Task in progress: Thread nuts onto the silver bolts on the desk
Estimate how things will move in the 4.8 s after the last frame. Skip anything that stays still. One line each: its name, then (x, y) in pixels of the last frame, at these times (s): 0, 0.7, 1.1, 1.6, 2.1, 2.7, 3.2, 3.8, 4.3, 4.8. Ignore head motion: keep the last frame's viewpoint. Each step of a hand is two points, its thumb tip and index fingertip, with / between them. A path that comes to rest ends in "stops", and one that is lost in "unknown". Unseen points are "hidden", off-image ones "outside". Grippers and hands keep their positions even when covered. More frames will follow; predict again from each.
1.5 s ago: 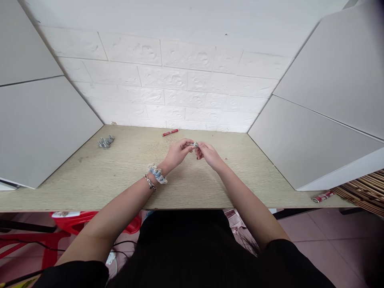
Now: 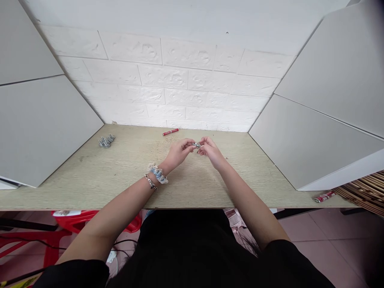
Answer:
right hand: (200, 147)/(200, 144) (198, 140)/(197, 147) (199, 148)/(200, 142) (199, 139)/(197, 150) (201, 139)/(200, 142) (199, 139)/(200, 151) (198, 147)/(197, 143) (199, 138)/(202, 154) (199, 148)/(198, 144) (199, 139)/(202, 153)

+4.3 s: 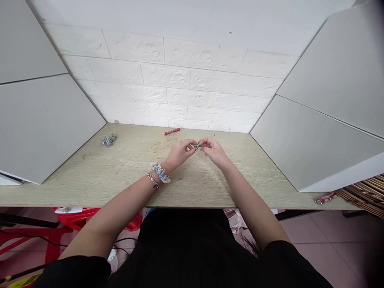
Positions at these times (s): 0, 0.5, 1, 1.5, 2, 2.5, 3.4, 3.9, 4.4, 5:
right hand: (200, 147)/(199, 144) (200, 139)/(204, 153) (199, 146)/(201, 140) (200, 140)/(202, 151) (201, 141)/(200, 141) (201, 138)/(205, 153) (202, 138)/(208, 155) (199, 142)/(200, 143) (198, 146)/(199, 143) (199, 143)/(199, 142)

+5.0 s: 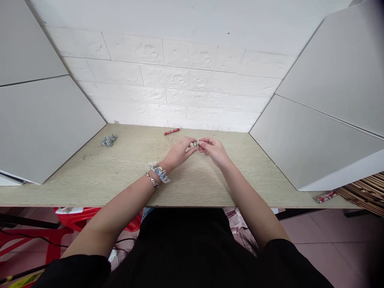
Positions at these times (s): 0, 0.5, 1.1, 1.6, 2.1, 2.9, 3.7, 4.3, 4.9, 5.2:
silver bolt: (198, 144) (198, 145) (197, 145) (197, 146) (198, 144) (206, 139) (194, 150) (199, 153) stops
silver nut: (196, 144) (196, 145) (195, 144) (195, 146) (194, 145) (193, 159) stops
left hand: (197, 149)/(196, 144) (196, 149)/(196, 146) (196, 147)/(193, 145) (197, 149)/(195, 145) (196, 147)/(193, 143) (194, 160)/(193, 159) stops
right hand: (198, 142)/(199, 142) (198, 141)/(199, 146) (198, 143)/(200, 141) (197, 143)/(199, 143) (200, 141)/(201, 140) (209, 134)/(209, 136) (195, 151)/(191, 152) (200, 153)/(196, 154) (199, 156)/(195, 157) (199, 155)/(195, 157)

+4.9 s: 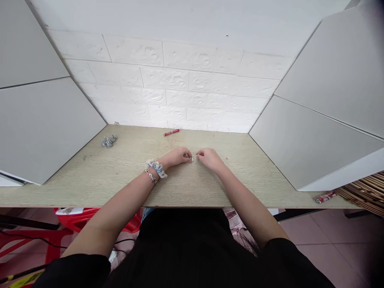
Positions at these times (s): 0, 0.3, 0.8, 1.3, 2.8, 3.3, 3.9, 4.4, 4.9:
silver bolt: (197, 157) (197, 156) (192, 155) (191, 156) (189, 154) (189, 155) (188, 153) (189, 151) (192, 148)
left hand: (192, 161)/(192, 160) (192, 162)/(191, 159) (191, 162)/(191, 160) (190, 161)/(189, 161) (188, 151)/(191, 149) (188, 154)/(190, 155) (186, 152)/(187, 154) (187, 151)/(188, 153) (191, 150)/(189, 153)
right hand: (198, 156)/(195, 158) (198, 156)/(195, 158) (193, 154)/(190, 156) (191, 156)/(188, 159) (191, 163)/(190, 160) (191, 162)/(189, 161) (191, 161)/(190, 161) (192, 160)/(190, 161) (193, 150)/(192, 146)

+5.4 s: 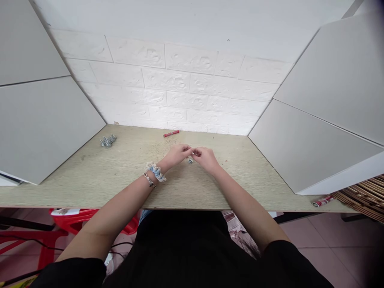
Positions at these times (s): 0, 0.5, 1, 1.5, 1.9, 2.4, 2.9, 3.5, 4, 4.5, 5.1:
left hand: (193, 150)/(192, 156) (182, 155)/(188, 156) (180, 154)/(187, 155) (181, 153)/(188, 154) (188, 163)/(187, 163) (190, 161)/(189, 164) (188, 159)/(187, 160) (187, 156)/(185, 158) (187, 153)/(185, 155) (191, 150)/(189, 157) (189, 156)/(188, 160)
right hand: (192, 155)/(191, 157) (190, 160)/(188, 160) (192, 161)/(188, 159) (191, 161)/(188, 159) (192, 162)/(187, 158) (191, 161)/(188, 161) (192, 162)/(187, 159) (194, 162)/(188, 157) (193, 163)/(189, 158) (189, 156)/(188, 149) (194, 156)/(191, 157)

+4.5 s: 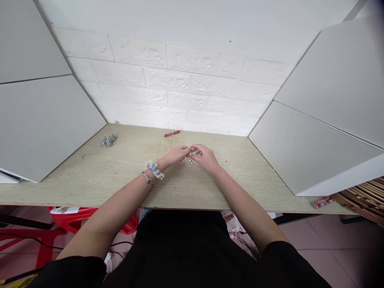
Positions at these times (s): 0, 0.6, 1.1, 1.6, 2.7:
left hand: (192, 150)/(189, 157) (189, 156)/(189, 160) (190, 164)/(189, 162) stops
right hand: (190, 156)/(189, 149) (194, 156)/(192, 157) (193, 159)/(191, 162) (192, 164)/(191, 162) (191, 164)/(191, 163)

